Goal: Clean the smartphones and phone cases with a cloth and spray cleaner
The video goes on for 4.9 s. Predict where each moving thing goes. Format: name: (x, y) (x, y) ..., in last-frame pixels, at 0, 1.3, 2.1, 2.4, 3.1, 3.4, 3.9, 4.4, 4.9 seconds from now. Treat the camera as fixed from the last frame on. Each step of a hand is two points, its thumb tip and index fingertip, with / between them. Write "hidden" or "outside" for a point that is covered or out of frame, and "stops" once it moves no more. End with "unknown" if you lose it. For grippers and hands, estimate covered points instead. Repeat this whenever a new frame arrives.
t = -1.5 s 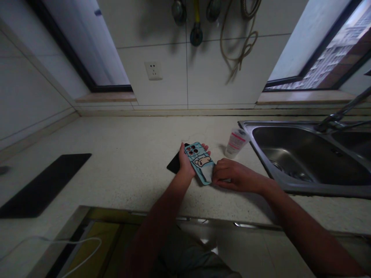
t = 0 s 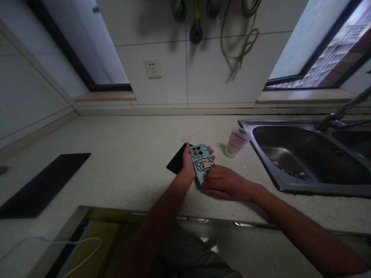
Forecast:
small white wipe: (202, 178) (203, 178) (203, 178) (203, 178) (204, 179) (204, 179) (205, 177) (208, 165) hidden
right hand: (207, 191)/(202, 191) (206, 192)/(202, 191) (206, 192)/(202, 191) (206, 192)/(202, 191) (206, 192)/(202, 192) (206, 192)/(202, 191) (206, 191)/(202, 191) (210, 172)/(206, 172) (212, 160)/(209, 158)

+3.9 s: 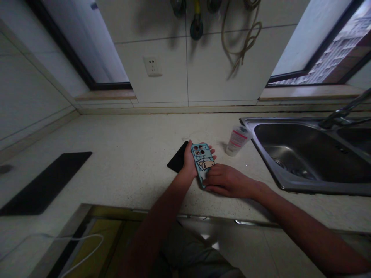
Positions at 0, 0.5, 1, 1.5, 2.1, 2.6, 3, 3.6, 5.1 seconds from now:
light blue cartoon phone case: (205, 164) (206, 165) (208, 166) (208, 166) (212, 176) (211, 174) (204, 161) (196, 157) (198, 159)
small white wipe: (205, 175) (208, 163) hidden hidden hidden (202, 153) (191, 177) (205, 168) (209, 165)
left hand: (191, 142)/(204, 143) (193, 142)/(206, 142) (196, 142)/(210, 142) (195, 143)/(210, 142) (207, 145)/(218, 154) (198, 142)/(215, 145) (187, 140)/(203, 141) (177, 141)/(193, 137) (181, 143)/(194, 139)
right hand: (206, 190)/(203, 189) (211, 170)/(207, 170) (213, 159)/(210, 156) (217, 154)/(212, 153) (215, 150)/(211, 149) (209, 166)/(199, 163) (204, 189)/(193, 187) (212, 180)/(206, 181) (217, 174)/(211, 175)

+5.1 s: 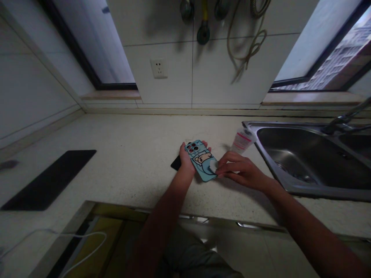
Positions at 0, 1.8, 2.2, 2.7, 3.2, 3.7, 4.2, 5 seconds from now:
light blue cartoon phone case: (202, 160) (214, 177) stops
left hand: (185, 144)/(198, 140) (211, 145)/(214, 154) stops
right hand: (222, 175)/(216, 175) (213, 161)/(209, 158) (211, 165)/(208, 158) (215, 163)/(210, 161) stops

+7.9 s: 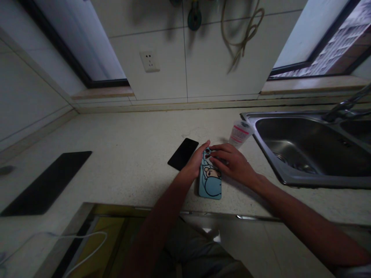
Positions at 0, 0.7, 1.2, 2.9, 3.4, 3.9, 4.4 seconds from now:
right hand: (212, 159)/(207, 157) (212, 160)/(207, 157) (212, 160)/(207, 157) (208, 171)/(204, 171) (208, 180)/(207, 182) (210, 185)/(213, 188) (213, 183)/(218, 187)

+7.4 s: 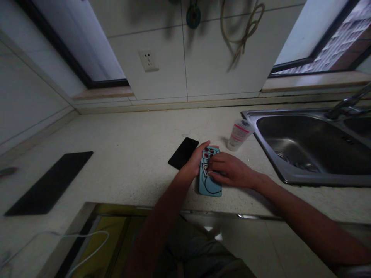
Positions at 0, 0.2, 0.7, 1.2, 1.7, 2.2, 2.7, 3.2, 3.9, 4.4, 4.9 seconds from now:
right hand: (211, 174)/(210, 175) (210, 174)/(210, 175) (210, 174)/(210, 176) (210, 173)/(211, 176) (210, 174)/(211, 176) (210, 174)/(210, 176) (210, 174)/(211, 176) (210, 174)/(210, 176) (210, 175)/(210, 176) (206, 174)/(204, 173) (208, 159)/(205, 158)

